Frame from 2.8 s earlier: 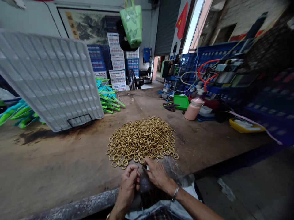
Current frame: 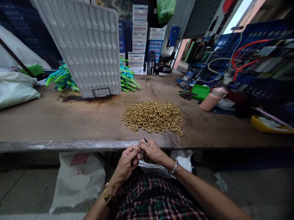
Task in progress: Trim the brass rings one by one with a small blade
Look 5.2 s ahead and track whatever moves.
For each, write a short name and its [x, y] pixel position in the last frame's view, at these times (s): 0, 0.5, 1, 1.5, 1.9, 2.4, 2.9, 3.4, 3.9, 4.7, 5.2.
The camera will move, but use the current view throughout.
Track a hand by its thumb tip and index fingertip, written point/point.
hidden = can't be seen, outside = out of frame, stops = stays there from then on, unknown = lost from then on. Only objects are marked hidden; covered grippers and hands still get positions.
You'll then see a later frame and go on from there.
small trimming blade: [147, 142] [154, 142] [158, 142] [152, 149] [150, 149] [151, 135] [149, 132] [160, 134] [155, 137] [152, 145] [155, 138]
brass ring: [139, 148] [146, 147] [150, 145] [151, 145] [149, 146] [148, 145] hidden hidden hidden hidden hidden
brass ring: hidden hidden hidden hidden hidden hidden hidden [151, 137] [150, 140] [151, 139] [155, 144]
handful of brass rings: hidden hidden hidden hidden hidden [144, 155] [141, 150] hidden hidden hidden hidden
left hand: [137, 149]/[139, 153] [145, 146]/[146, 151] [149, 145]/[148, 151] [149, 145]/[149, 150] [148, 145]/[148, 151] [148, 144]/[149, 150] [144, 140]/[144, 143] [151, 137]/[151, 141] [152, 140]/[151, 144] [152, 140]/[150, 146] [154, 144]/[154, 150]
right hand: [139, 143]/[141, 150] [147, 142]/[148, 150] [152, 142]/[150, 146] [152, 151]/[149, 150] [152, 151]/[148, 150] [154, 138]/[150, 132] [153, 133]/[150, 131] [153, 135]/[154, 139] [151, 137]/[152, 141] [154, 146]/[150, 145] [157, 139]/[154, 137]

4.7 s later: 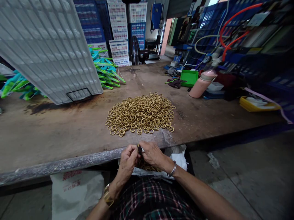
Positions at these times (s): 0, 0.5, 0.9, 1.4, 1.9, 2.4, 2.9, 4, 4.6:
small trimming blade: [142, 150] [145, 140] [140, 133] [145, 138] [145, 144] [144, 143] [145, 143] [139, 152] [141, 134]
brass ring: [138, 147] [143, 153] [134, 155] hidden hidden hidden hidden hidden hidden
brass ring: hidden hidden hidden hidden [137, 144] [137, 145] [137, 147] [135, 151] hidden
handful of brass rings: hidden hidden [130, 164] [131, 157] hidden hidden hidden hidden [129, 159]
left hand: [139, 148]/[138, 154] [141, 154]/[142, 160] [134, 152]/[136, 152] [135, 146]/[135, 148] [135, 143]/[136, 147] [137, 146]/[138, 149] [136, 148]/[137, 153] [136, 150]/[136, 156] [132, 149]/[133, 151]
right hand: [144, 151]/[140, 150] [148, 142]/[143, 139] [143, 135]/[140, 132] [146, 139]/[142, 138] [140, 144]/[139, 145] [137, 143]/[138, 147] [140, 143]/[137, 146] [142, 151]/[139, 149] [141, 136]/[142, 132]

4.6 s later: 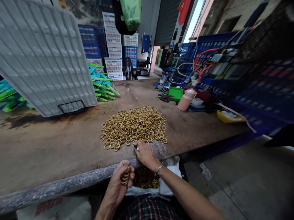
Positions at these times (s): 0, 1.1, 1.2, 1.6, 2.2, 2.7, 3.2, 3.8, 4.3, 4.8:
small trimming blade: [137, 147] [147, 144] [147, 144] [148, 144] [146, 155] [146, 157] [146, 160] [139, 168] [149, 145] [147, 145]
brass ring: hidden [131, 154] [131, 155] [133, 155] [138, 162] [138, 164] [138, 166] [137, 166] hidden hidden
handful of brass rings: [125, 176] hidden hidden hidden hidden hidden hidden hidden [143, 192] hidden
left hand: [128, 164]/[129, 166] [132, 154]/[131, 158] [132, 154]/[131, 157] [134, 154]/[134, 158] [137, 162]/[137, 165] [139, 164]/[139, 169] [139, 166]/[139, 172] [137, 165]/[137, 172] [149, 176]/[149, 181] [141, 170]/[140, 173]
right hand: [137, 149]/[137, 145] [143, 143]/[140, 145] [143, 142]/[141, 145] [142, 144]/[140, 148] [139, 157]/[141, 163] [140, 159]/[140, 166] [140, 161]/[140, 166] [142, 170]/[137, 170] [150, 149]/[148, 144] [151, 147]/[148, 146]

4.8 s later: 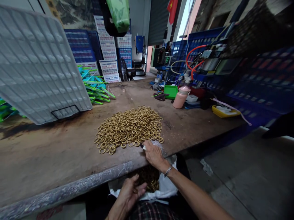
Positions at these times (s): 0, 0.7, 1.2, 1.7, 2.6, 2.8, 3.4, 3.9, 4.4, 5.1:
small trimming blade: [143, 147] [148, 149] [144, 156] [140, 160] [135, 170] [135, 171] [125, 156] [113, 148] [121, 147] [134, 155]
brass ring: hidden [140, 154] [137, 164] [134, 167] [131, 169] [130, 170] [126, 177] [108, 182] [110, 173] hidden
left hand: [138, 173]/[137, 175] [141, 176]/[140, 180] [136, 169]/[135, 166] [134, 168]/[136, 171] [131, 169]/[132, 175] [130, 170]/[132, 176] [124, 177]/[127, 184] [111, 172]/[112, 173] [112, 160]/[113, 162] [127, 162]/[128, 164]
right hand: [147, 148]/[144, 147] [143, 151]/[143, 154] [139, 161]/[140, 164] [135, 163]/[137, 171] [138, 173]/[134, 173] [138, 173]/[134, 173] [129, 159]/[125, 157] [114, 150]/[114, 146] [121, 149]/[116, 146] [128, 157]/[130, 163]

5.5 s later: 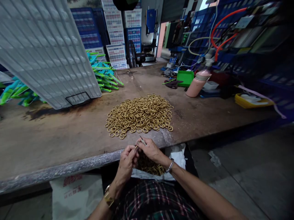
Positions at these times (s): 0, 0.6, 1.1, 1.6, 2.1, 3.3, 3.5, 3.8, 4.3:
small trimming blade: [143, 142] [138, 149] [127, 139] [130, 135] [142, 138] [140, 144] [138, 149] [137, 150] [125, 139]
brass ring: hidden hidden [124, 164] [120, 160] hidden hidden hidden hidden hidden
brass ring: [136, 147] [134, 149] [127, 154] [120, 158] hidden hidden hidden hidden hidden
brass ring: hidden hidden hidden hidden [136, 147] [134, 147] [133, 148] [133, 149] [124, 152]
left hand: [136, 148]/[136, 152] [134, 148]/[134, 154] [127, 151]/[129, 154] [122, 147]/[122, 149] [133, 149]/[136, 143] [132, 147]/[133, 153] [132, 147]/[133, 153] [131, 148]/[132, 154] [123, 149]/[126, 155]
right hand: [138, 142]/[137, 147] [141, 153]/[137, 150] [130, 141]/[127, 138] [131, 138]/[128, 138] [136, 147]/[139, 147] [139, 146]/[138, 148] [141, 153]/[137, 152] [140, 154]/[135, 152] [128, 142]/[126, 137]

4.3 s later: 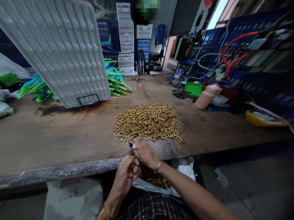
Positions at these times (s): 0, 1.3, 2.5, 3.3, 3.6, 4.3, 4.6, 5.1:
small trimming blade: [132, 145] [144, 144] [149, 148] [146, 138] [147, 137] [150, 143] stops
brass ring: hidden [138, 147] [148, 145] [141, 149] hidden hidden hidden hidden
handful of brass rings: [130, 173] hidden hidden [139, 156] [138, 155] [141, 155] hidden hidden
left hand: [133, 156]/[135, 162] [140, 148]/[139, 151] [148, 144]/[146, 149] [142, 144]/[140, 149] [140, 146]/[140, 147] [144, 142]/[143, 144] [145, 144]/[143, 147] [145, 145]/[145, 149]
right hand: [135, 148]/[133, 143] [140, 145]/[141, 148] [153, 152]/[149, 151] [149, 141]/[148, 137] [148, 140]/[148, 136] [148, 143]/[145, 142] [146, 141]/[146, 145] [146, 143]/[147, 147]

